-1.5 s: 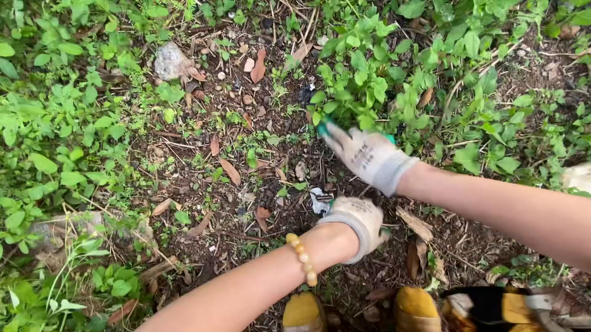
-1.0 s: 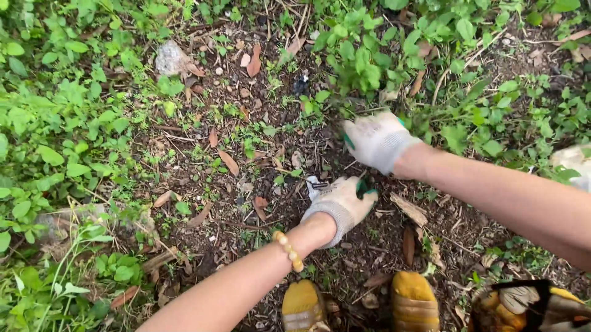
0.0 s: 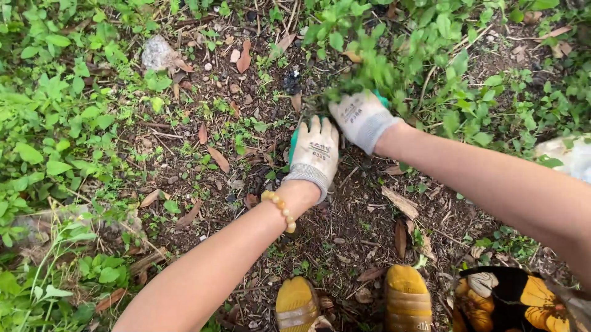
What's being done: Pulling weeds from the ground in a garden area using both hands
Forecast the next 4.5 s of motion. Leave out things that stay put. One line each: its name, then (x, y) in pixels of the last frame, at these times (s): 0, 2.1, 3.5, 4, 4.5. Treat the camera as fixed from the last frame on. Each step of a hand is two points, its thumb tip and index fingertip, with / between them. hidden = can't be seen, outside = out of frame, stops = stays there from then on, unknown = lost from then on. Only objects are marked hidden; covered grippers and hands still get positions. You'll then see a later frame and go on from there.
bunch of weeds with brown roots: (374, 78) (422, 105) (409, 108) (394, 107) (409, 105)
left hand: (329, 154)/(332, 128) (338, 120)/(331, 113) (324, 128)/(322, 135) (352, 104)/(347, 122) (353, 54)/(374, 27)
right hand: (339, 115)/(336, 113) (375, 139)/(374, 119) (386, 96)/(390, 71) (408, 72)/(387, 38) (397, 70)/(402, 77)

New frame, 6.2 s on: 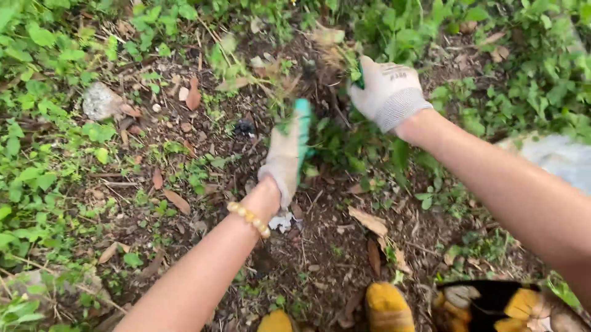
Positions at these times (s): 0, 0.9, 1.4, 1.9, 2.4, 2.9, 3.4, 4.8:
bunch of weeds with brown roots: (356, 106) (171, 151) (299, 193) (323, 209) (367, 164) (374, 202) (371, 191) (360, 197)
left hand: (303, 108)/(281, 124) (162, 99)/(161, 115) (290, 155)/(278, 164) (326, 168)/(302, 181) (394, 138)/(365, 146) (393, 174)/(368, 171) (385, 148)/(369, 161) (374, 151)/(349, 167)
right hand: (349, 86)/(359, 74) (348, 155)/(334, 128) (341, 202)/(344, 193) (353, 177)/(366, 177) (386, 193)/(389, 169) (448, 179)/(460, 179) (383, 189)/(385, 173) (420, 148)/(428, 160)

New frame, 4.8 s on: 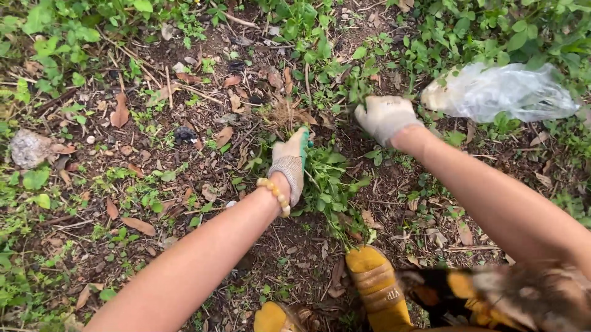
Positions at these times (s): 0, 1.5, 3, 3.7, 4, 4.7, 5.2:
bunch of weeds with brown roots: (314, 171) (287, 147) (282, 162) (302, 173) (319, 177) (358, 177) (375, 186)
left hand: (311, 124)/(298, 147) (270, 116)/(254, 133) (280, 135)/(256, 144) (299, 141)/(282, 155) (335, 137)/(313, 153) (378, 151)/(347, 156) (379, 145)/(378, 152)
right hand: (354, 110)/(367, 119) (303, 58)/(295, 34) (360, 88)/(367, 89) (308, 147)/(314, 147) (339, 162)/(333, 148) (392, 190)/(395, 180) (417, 175)/(420, 176)

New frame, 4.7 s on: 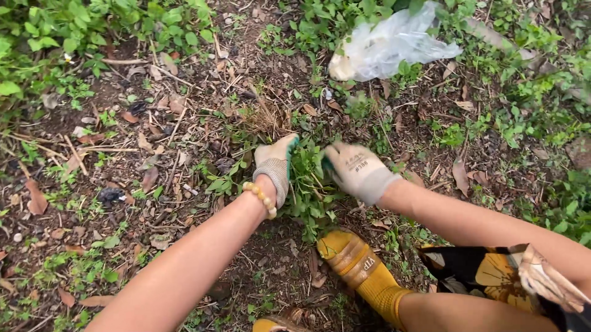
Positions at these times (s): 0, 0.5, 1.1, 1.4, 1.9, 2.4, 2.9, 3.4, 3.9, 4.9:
bunch of weeds with brown roots: (295, 168) (312, 170) (312, 153) (314, 162) (315, 157) (343, 106) outside (532, 86) (494, 107) (494, 107)
white plastic bag: (390, 46) (390, 46) (390, 46) (390, 46) (382, 51) (357, 67) outside outside (544, 96) (544, 96)
left hand: (304, 136)/(284, 150) (304, 130)/(309, 136) (318, 119)/(293, 131) (315, 124)/(291, 139) (305, 117)/(291, 128) (357, 51)/(367, 69) (468, 107)/(464, 102) (335, 85)/(334, 79) (343, 127)/(343, 110) (309, 154)/(318, 158)
right hand: (331, 167)/(332, 157) (351, 144)/(357, 143) (381, 103)/(375, 95) (379, 116)/(383, 115) (350, 77)/(355, 76) (335, 129)/(353, 85) outside (535, 94)/outside (442, 122)/(447, 101) (359, 99)/(355, 80)

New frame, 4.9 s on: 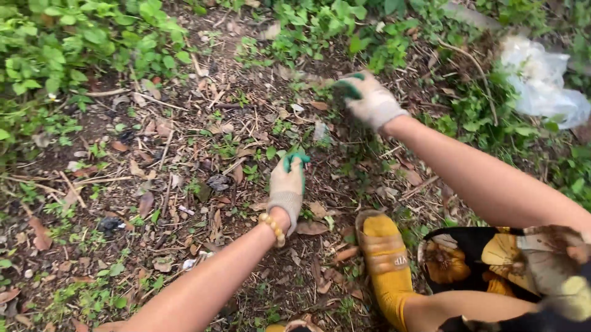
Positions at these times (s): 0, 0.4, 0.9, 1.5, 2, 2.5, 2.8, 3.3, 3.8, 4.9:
long wooden slat: (476, 18) (476, 18) (476, 18) (476, 18) (476, 18) (476, 18) (476, 18) (476, 18) outside hidden
bunch of leafy weeds with a twig: (328, 88) (299, 79) (291, 14) (420, 50) outside outside outside outside (284, 10) outside
left hand: (299, 161)/(309, 164) (260, 145)/(270, 144) (235, 120)/(246, 122) (293, 81)/(267, 73) (352, 44)/(329, 12) (336, 10)/(332, 3) (326, 22)/(297, 34) (351, 63)/(369, 37) (279, 46)/(272, 57) outside
right hand: (343, 99)/(338, 81) (313, 91)/(313, 85) (295, 43)/(299, 44) (400, 68)/(417, 67) (398, 40)/(396, 45) (391, 35)/(412, 27) outside (366, 55)/(368, 46) outside (557, 37)/(577, 11)

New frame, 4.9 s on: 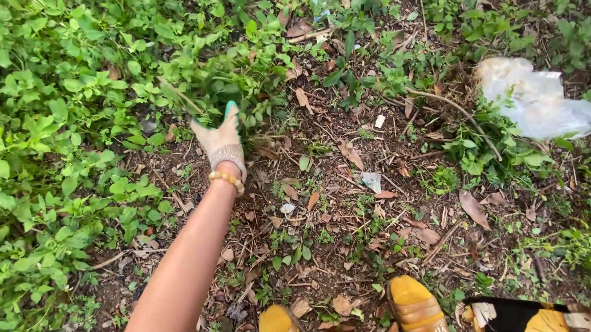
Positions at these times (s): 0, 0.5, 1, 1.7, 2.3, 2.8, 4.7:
long wooden slat: hidden (521, 28) (531, 50) stops
bunch of leafy weeds with a twig: (226, 88) (249, 80) (242, 88) (212, 106) (239, 70) (206, 151) (349, 99)
small handful of dark green weeds: (388, 78) (388, 78) (382, 87) (335, 61) (358, 41) (340, 70) (381, 128)
left hand: (237, 103)/(196, 114) (275, 114)/(246, 97) (259, 113)/(233, 117) (232, 131)/(203, 141) (256, 85)/(254, 86) (205, 200)/(206, 198) (362, 117)/(339, 125)
right hand: (541, 67)/(555, 32) (483, 92)/(499, 56) (380, 105)/(378, 122) (352, 85)/(352, 80) (350, 56)/(352, 65) (335, 89)/(341, 90) (374, 146)/(372, 136)

